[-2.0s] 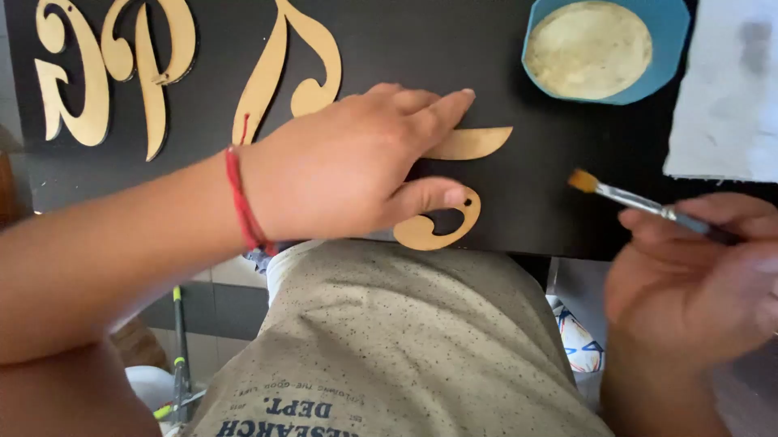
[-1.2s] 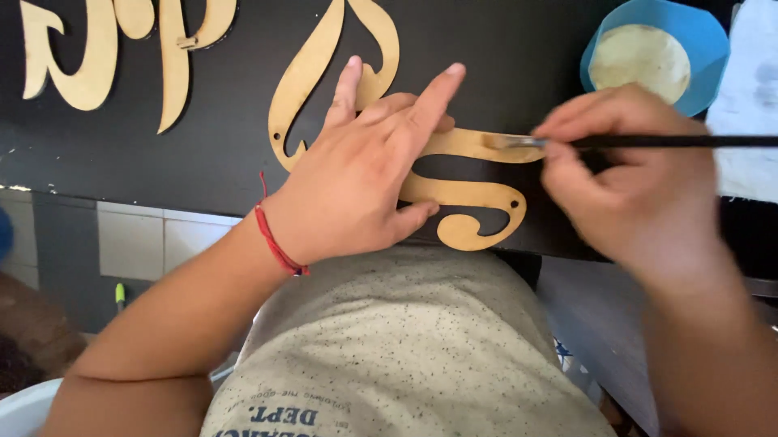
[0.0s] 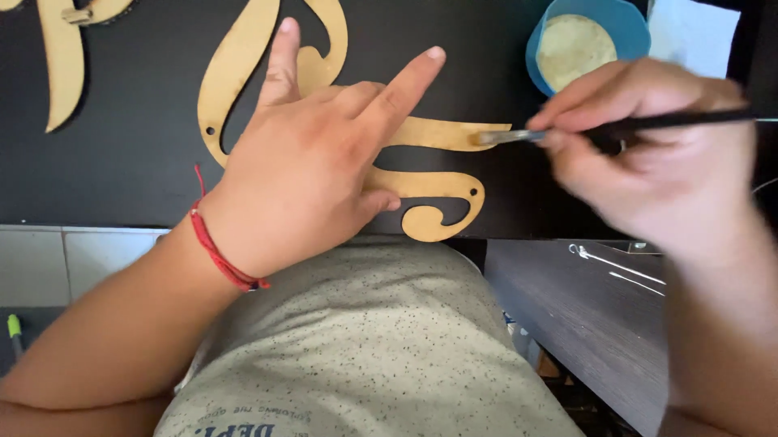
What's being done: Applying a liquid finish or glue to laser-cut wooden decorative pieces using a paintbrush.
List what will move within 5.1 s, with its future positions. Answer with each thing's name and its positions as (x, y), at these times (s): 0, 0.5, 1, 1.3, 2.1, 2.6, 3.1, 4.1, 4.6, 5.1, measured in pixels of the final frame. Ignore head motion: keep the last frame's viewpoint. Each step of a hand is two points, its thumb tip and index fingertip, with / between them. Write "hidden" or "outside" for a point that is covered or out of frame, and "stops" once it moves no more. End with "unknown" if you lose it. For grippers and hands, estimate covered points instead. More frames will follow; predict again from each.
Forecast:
black-handled flat paintbrush: (626, 124) (629, 126) (638, 103) (658, 142) (601, 179) (613, 155) (644, 126) (641, 125) (668, 123) (652, 141)
left hand: (390, 202)/(431, 56) (386, 199)/(431, 62) (387, 198)/(432, 67) (387, 201)/(429, 67) stops
right hand: (541, 135)/(555, 135) (535, 139)/(556, 135) (546, 101)/(570, 114) (579, 115)/(596, 130) (514, 140)/(534, 158) (546, 145)/(564, 147) (581, 116)/(597, 115) (541, 120)/(562, 130) (573, 122)/(601, 125) (549, 150)/(571, 146)

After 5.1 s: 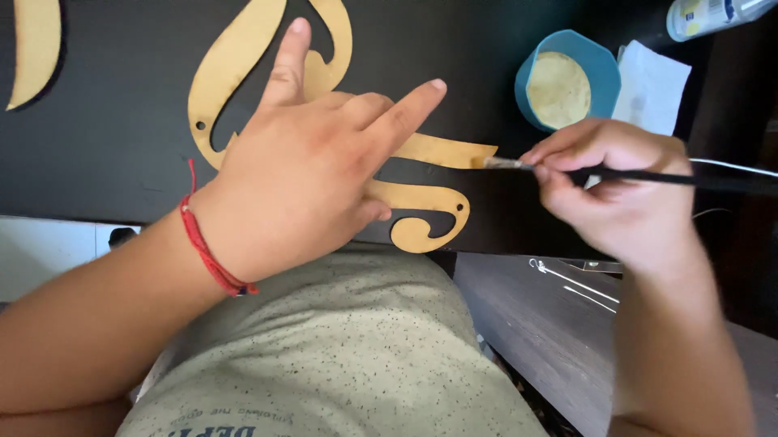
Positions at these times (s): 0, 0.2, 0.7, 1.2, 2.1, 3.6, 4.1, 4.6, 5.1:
black-handled flat paintbrush: (626, 175) (637, 168) (540, 130) (552, 111) (589, 129) (638, 220) (529, 168) (481, 146) (642, 221)
wooden script letter U: (411, 176) (407, 177) (397, 180) (397, 184) (395, 185) (467, 173) hidden hidden outside
left hand: (382, 207)/(434, 88) (381, 205)/(432, 88) (379, 212)/(429, 62) (381, 205)/(436, 61) (347, 232)/(335, 151) (353, 184)/(446, 84) unknown
right hand: (535, 174)/(557, 173) (560, 164)/(584, 159) (437, 143)/(442, 143) (437, 119)/(439, 128) (518, 139)/(516, 138) (634, 203)/(625, 208) unknown

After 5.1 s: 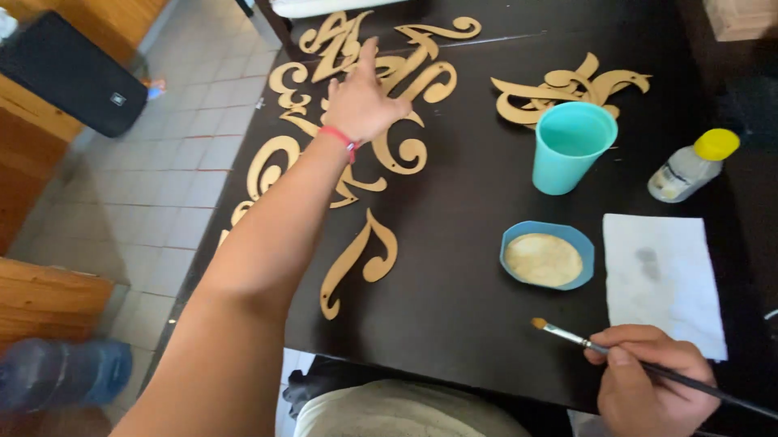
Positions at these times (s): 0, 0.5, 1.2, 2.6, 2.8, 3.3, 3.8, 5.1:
black-handled flat paintbrush: (650, 367) (662, 372) (689, 363) (435, 396) (435, 386) (493, 374) (481, 362) (616, 358)
wooden script letter U: (417, 75) (454, 70) hidden (443, 86) stops
blue plastic bowl: (546, 255) (546, 255) (546, 255) (351, 262) (362, 264) (405, 259) (423, 254) (486, 289)
left hand: (400, 106)/(372, 40) (442, 94)/(434, 66) (534, 307)/(554, 203) (379, 297)/(211, 286) (387, 298)/(228, 290) (419, 293)/(311, 272) (435, 294)/(331, 266) (480, 331)/(482, 234)
right hand: (614, 347)/(630, 352) (618, 351)/(628, 355) (658, 341)/(673, 341) (407, 334)/(400, 351) (412, 323)/(403, 337) (449, 307)/(445, 320) (455, 302)/(454, 311) (574, 354)/(597, 345)

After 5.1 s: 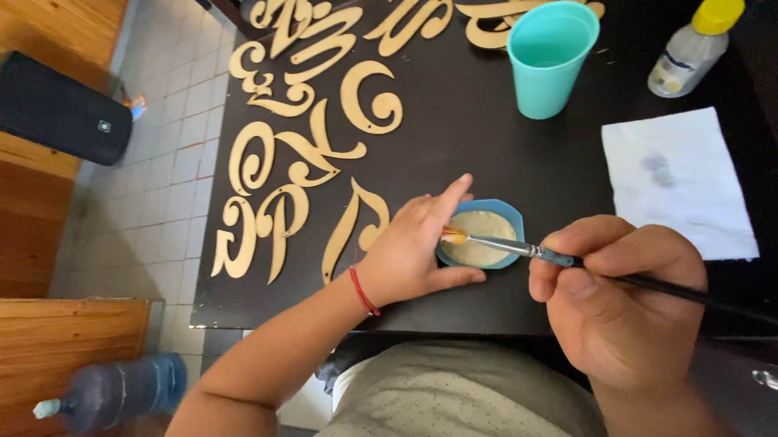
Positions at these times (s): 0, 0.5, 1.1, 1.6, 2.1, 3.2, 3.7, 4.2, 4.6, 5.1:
black-handled flat paintbrush: (620, 277) (757, 305) (753, 317) (664, 312) (597, 370) (578, 355) (583, 358) (562, 346) (472, 346) outside
blue plastic bowl: (481, 234) (491, 216) stops
wooden script letter B: (496, 17) (496, 17) outside (247, 118) (266, 301) (430, 269) (430, 271) (425, 275) (346, 281) (214, 401)
left hand: (483, 279)/(466, 177) (477, 85)/(476, 49) (471, 59)/(470, 38) (265, 206)/(255, 173) (219, 321)/(257, 328) (434, 308)/(399, 254) (434, 312)/(400, 261) (428, 317)/(396, 268) (352, 319)/(323, 288) outside/(186, 411)
right hand: (573, 282)/(597, 267) (738, 324)/outside (729, 327)/(763, 324) (614, 311)/(668, 322) (532, 339)/(596, 314) (532, 319)/(514, 325) (526, 315)/(522, 338) (519, 315)/(501, 323) (434, 306)/(429, 328) outside

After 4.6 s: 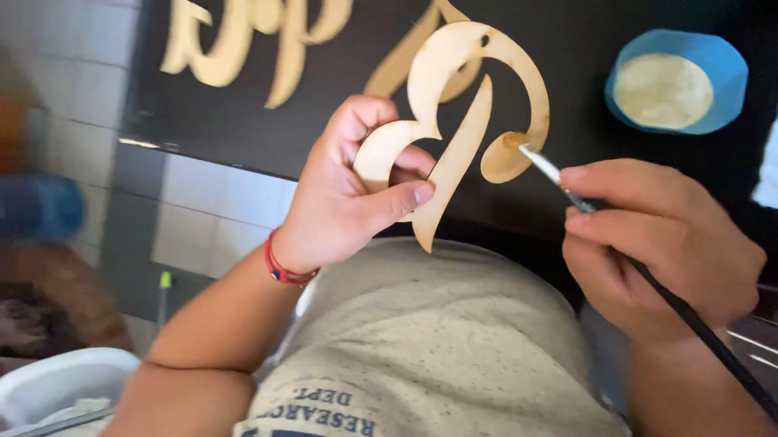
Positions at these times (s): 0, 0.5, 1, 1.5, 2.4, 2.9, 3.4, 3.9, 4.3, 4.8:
black-handled flat paintbrush: (638, 267) outside outside outside (695, 318) (692, 145) (663, 228) (679, 145) (644, 231) (669, 197)
wooden script letter B: (452, 136) (290, 254) (261, 413) outside (438, 211) (498, 134) (506, 131) (505, 141) stops
left hand: (428, 194)/(396, 139) (284, 335)/(197, 284) outside outside (417, 241)/(406, 189) (477, 165)/(470, 110) (528, 180)/(510, 93) (513, 196)/(506, 94) (510, 194)/(503, 94) (505, 196)/(500, 95)
right hand: (570, 203)/(566, 231) outside outside outside (640, 297)/(663, 273) (630, 140)/(672, 117) (590, 176)/(592, 185) (617, 143)/(632, 154) (574, 216)/(586, 212) (589, 196)/(598, 197)

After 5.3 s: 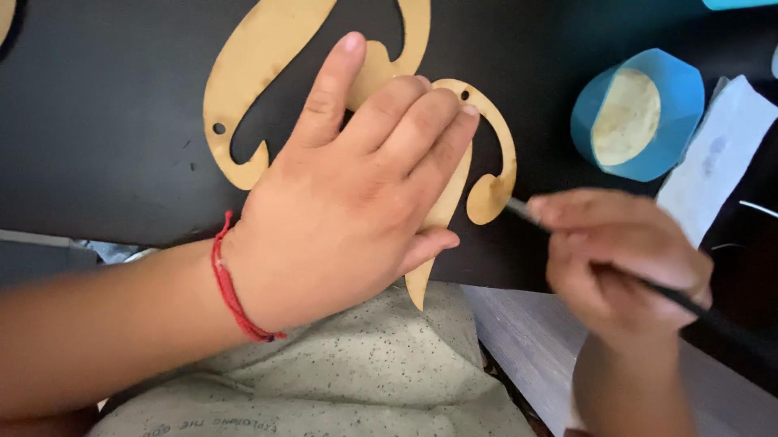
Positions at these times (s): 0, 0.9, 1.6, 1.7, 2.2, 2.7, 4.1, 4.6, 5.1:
black-handled flat paintbrush: (638, 279) (605, 314) (652, 267) (633, 317) (628, 310) (624, 326) outside outside outside
blue plastic bowl: (636, 115) (636, 115) (636, 115) (636, 115) (636, 115) (636, 115) (636, 115) (636, 115) (765, 160)
wooden script letter B: (452, 180) (451, 188) (449, 183) (447, 186) (451, 182) (448, 184) (469, 206) (515, 284) (515, 284)
left hand: (448, 238)/(463, 116) (448, 245)/(460, 118) (447, 242)/(460, 115) (447, 240)/(459, 114) (448, 240)/(458, 113) (446, 240)/(460, 116) (459, 252)/(474, 126) (581, 209)/(699, 34) (671, 241)/outside
right hand: (539, 234)/(557, 247) (533, 245)/(541, 253) (562, 218)/(573, 235) (550, 250)/(559, 262) (550, 248)/(558, 253) (537, 275)/(545, 280) outside outside outside

